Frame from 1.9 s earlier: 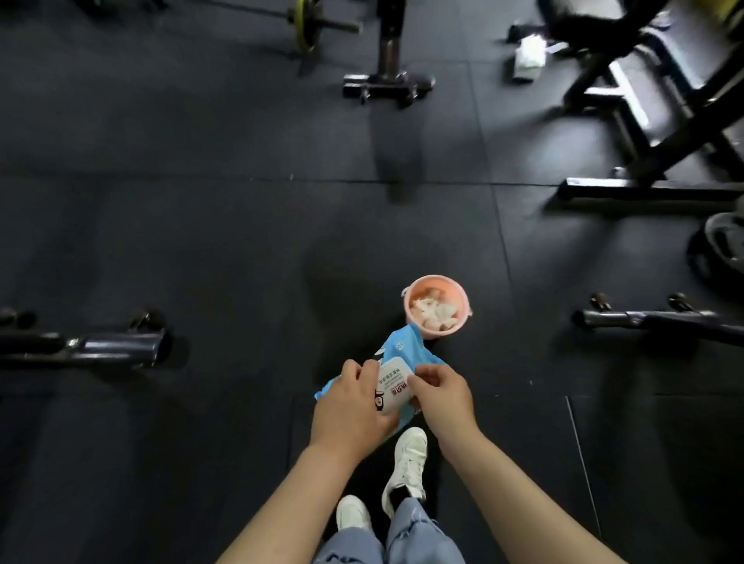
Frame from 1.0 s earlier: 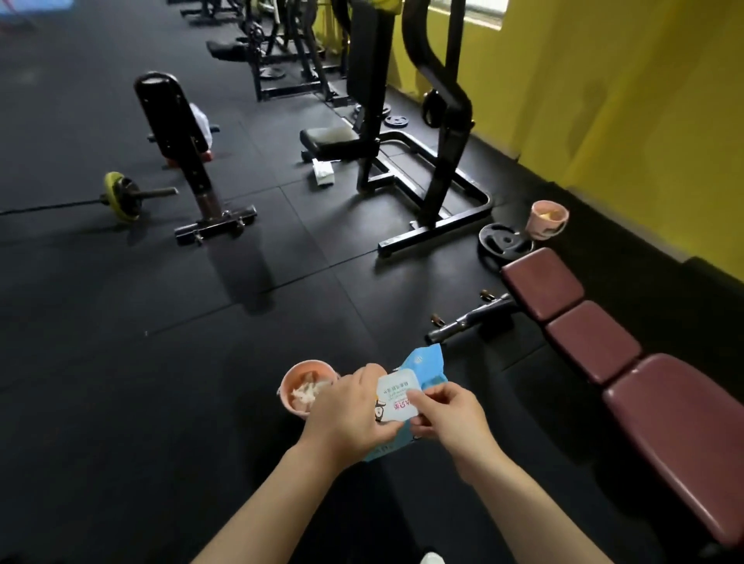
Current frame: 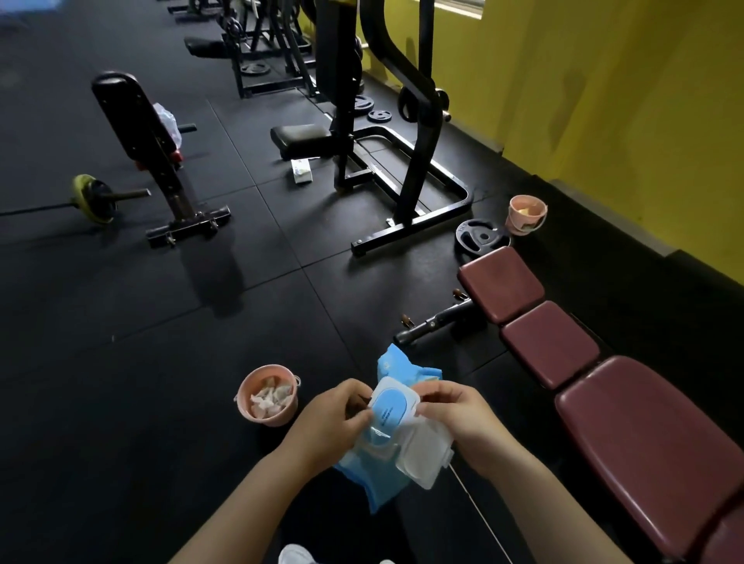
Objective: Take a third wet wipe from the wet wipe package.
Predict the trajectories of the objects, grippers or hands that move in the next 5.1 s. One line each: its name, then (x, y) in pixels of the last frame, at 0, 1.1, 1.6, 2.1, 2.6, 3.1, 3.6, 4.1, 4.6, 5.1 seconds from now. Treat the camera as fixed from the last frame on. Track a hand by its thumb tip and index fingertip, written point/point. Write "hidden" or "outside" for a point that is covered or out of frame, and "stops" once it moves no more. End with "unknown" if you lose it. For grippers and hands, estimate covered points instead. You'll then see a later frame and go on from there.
blue wet wipe package: (387, 428) (341, 432) (319, 427) (317, 439) (326, 442) (335, 431) (328, 429) (327, 419) (315, 424) (288, 418)
white wet wipe: hidden hidden hidden hidden hidden hidden (359, 415) (360, 411) (352, 397) (330, 422)
left hand: (374, 409)/(376, 398) (336, 414)/(335, 412) (305, 407)/(308, 407) (300, 414)/(306, 411) (310, 416)/(314, 417) (320, 407)/(324, 412) (309, 403)/(317, 403) (309, 398)/(314, 394) (289, 413)/(294, 408) (256, 409)/(267, 401)
right hand: (416, 412)/(408, 403) (403, 394)/(387, 387) (347, 439)/(350, 422) (352, 411)/(361, 427) (346, 441)/(349, 440) (369, 429)/(376, 438) (368, 423)/(356, 411) (355, 424)/(356, 433) (370, 395)/(364, 402) (335, 385)/(327, 398)

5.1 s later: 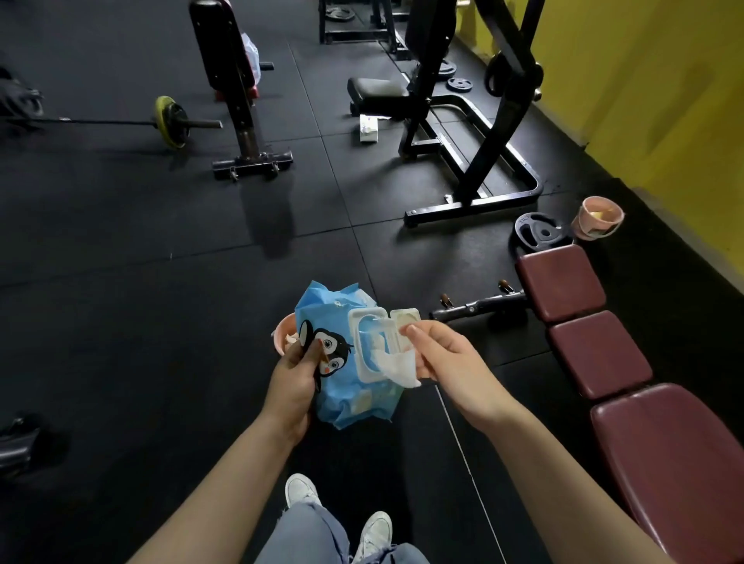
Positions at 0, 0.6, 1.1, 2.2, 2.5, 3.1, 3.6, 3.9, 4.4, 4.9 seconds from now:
blue wet wipe package: (349, 355) (318, 353) (300, 360) (305, 380) (307, 383) (323, 406) (321, 418) (322, 418) (341, 408) (365, 418)
white wet wipe: (396, 365) (364, 373) (367, 348) (402, 403) (398, 404) (400, 424) (406, 447) (373, 409) (418, 461) (419, 403)
left hand: (322, 339)/(331, 335) (293, 340)/(303, 334) (271, 349)/(281, 345) (274, 366)/(292, 360) (305, 372)/(301, 366) (308, 388)/(324, 390) (333, 407)/(308, 390) (331, 409)/(318, 389) (340, 402)/(327, 378) (340, 391)/(301, 369)
right hand: (408, 333)/(396, 343) (368, 379)/(376, 382) (398, 344)/(381, 344) (352, 360)/(359, 376) (347, 357)/(349, 372) (354, 375)/(352, 387) (357, 390)/(357, 405) (351, 369)/(357, 378) (346, 405)/(362, 402) (397, 382)/(410, 369)

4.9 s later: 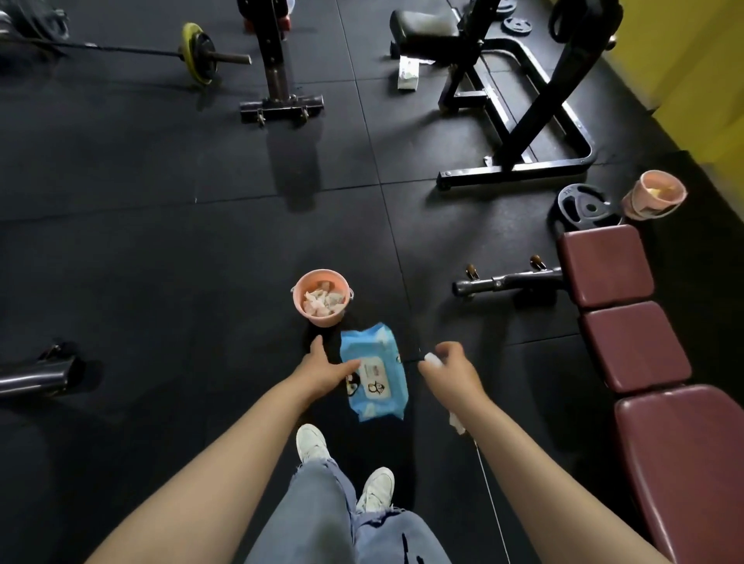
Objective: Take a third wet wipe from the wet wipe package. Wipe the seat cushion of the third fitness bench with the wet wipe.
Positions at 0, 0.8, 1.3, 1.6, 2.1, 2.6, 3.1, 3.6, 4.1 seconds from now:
white wet wipe: (442, 384) (411, 378) (403, 389) (401, 382) (402, 347) (461, 290) (580, 311) (670, 300) (637, 229)
left hand: (360, 361)/(321, 333) (394, 363)/(399, 365) (377, 359)/(372, 342) (385, 377)/(391, 363) (388, 323)/(386, 328) (452, 291)/(463, 286) (516, 273)/(527, 267) (594, 264)/(597, 259) (578, 238)/(580, 234)
right hand: (421, 360)/(436, 347) (431, 342)/(421, 340) (417, 380)/(419, 359) (416, 385)/(413, 369) (423, 345)/(421, 347) (473, 282)/(452, 285) (590, 315)/(583, 308) (678, 304)/(669, 300) (641, 231)/(636, 225)

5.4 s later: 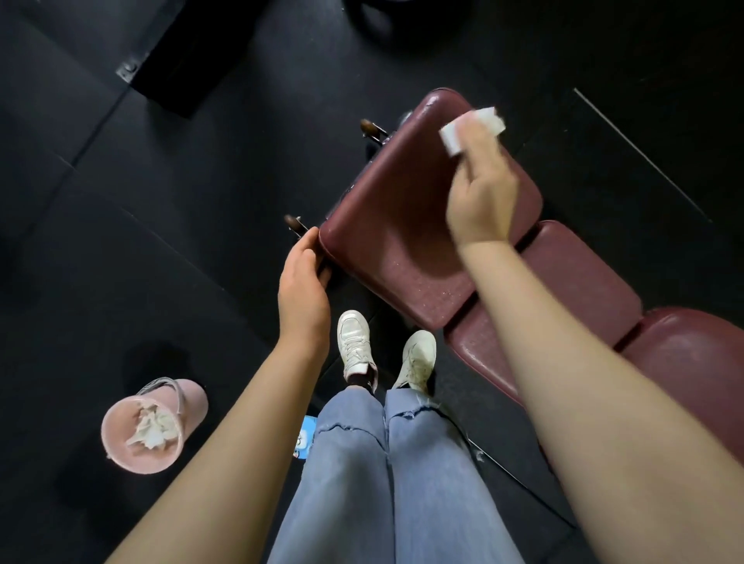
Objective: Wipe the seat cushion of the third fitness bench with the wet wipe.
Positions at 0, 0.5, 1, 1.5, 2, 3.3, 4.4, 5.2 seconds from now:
white wet wipe: (470, 129) (466, 119) (476, 155) (404, 253) (404, 284) (522, 186) (422, 331) (410, 277)
left hand: (307, 255)/(319, 229) (338, 262)/(322, 220) (360, 272)/(344, 213) (362, 284)/(345, 212) (361, 286)/(348, 206) (376, 284)/(348, 206) (357, 279)/(347, 208) (300, 254)/(313, 221)
right hand: (466, 164)/(458, 134) (490, 141)/(474, 114) (514, 179)/(504, 146) (425, 242)/(401, 234) (414, 305)/(389, 284) (546, 211)/(534, 183) (435, 353)/(423, 328) (416, 286)/(412, 276)

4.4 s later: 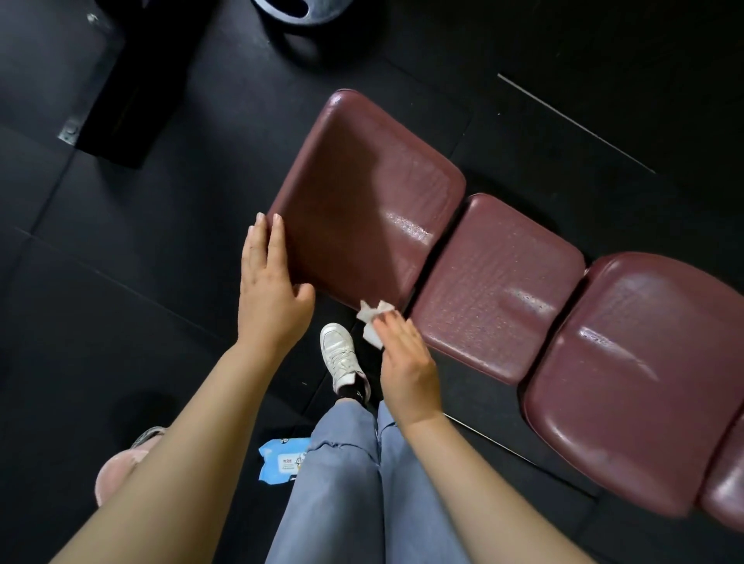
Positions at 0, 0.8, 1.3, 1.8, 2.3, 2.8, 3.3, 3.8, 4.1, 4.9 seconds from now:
white wet wipe: (375, 321) (350, 270) (271, 218) (259, 194) (284, 173) (284, 159) (306, 148) (324, 105) (463, 174) (479, 192)
left hand: (297, 281)/(272, 215) (235, 267)/(243, 233) (233, 266)/(243, 232) (232, 265)/(243, 233) (242, 264)/(249, 229) (245, 250)/(261, 225) (253, 251)/(259, 221) (250, 245)/(263, 217) (254, 247)/(263, 218) (263, 249)/(259, 213)
right hand: (390, 340)/(376, 318) (357, 278)/(352, 270) (288, 221)/(287, 214) (275, 205)/(267, 197) (295, 189)/(290, 180) (303, 182)/(290, 168) (322, 165)/(314, 155) (332, 123)/(330, 112) (469, 176)/(473, 176) (489, 189)/(488, 190)

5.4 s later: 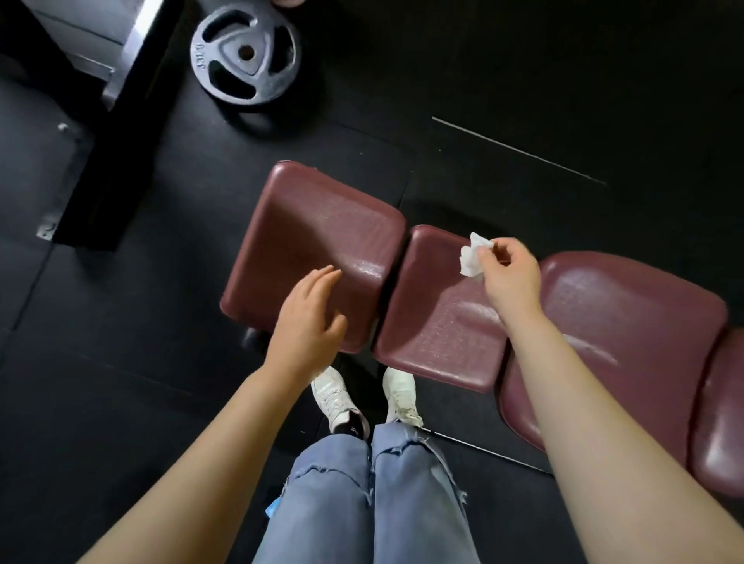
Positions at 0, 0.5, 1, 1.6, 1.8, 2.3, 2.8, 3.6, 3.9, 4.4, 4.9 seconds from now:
white wet wipe: (474, 255) (406, 245) (424, 246) (418, 278) (411, 375) (425, 358) (440, 373) (488, 249) (462, 376) (478, 368) (524, 262)
left hand: (332, 313)/(336, 270) (364, 334)/(371, 291) (364, 337)/(377, 294) (382, 340)/(388, 299) (387, 341)/(392, 297) (399, 343)/(400, 295) (410, 340)/(413, 292) (420, 345)/(414, 289) stops
right hand: (486, 248)/(483, 249) (416, 252)/(413, 253) (438, 248)/(431, 244) (439, 286)/(430, 282) (430, 365)/(420, 366) (455, 362)/(435, 359) (465, 367)/(451, 359) (501, 262)/(503, 250) (482, 392)/(474, 378) (487, 391)/(488, 378) (537, 268)/(538, 264)

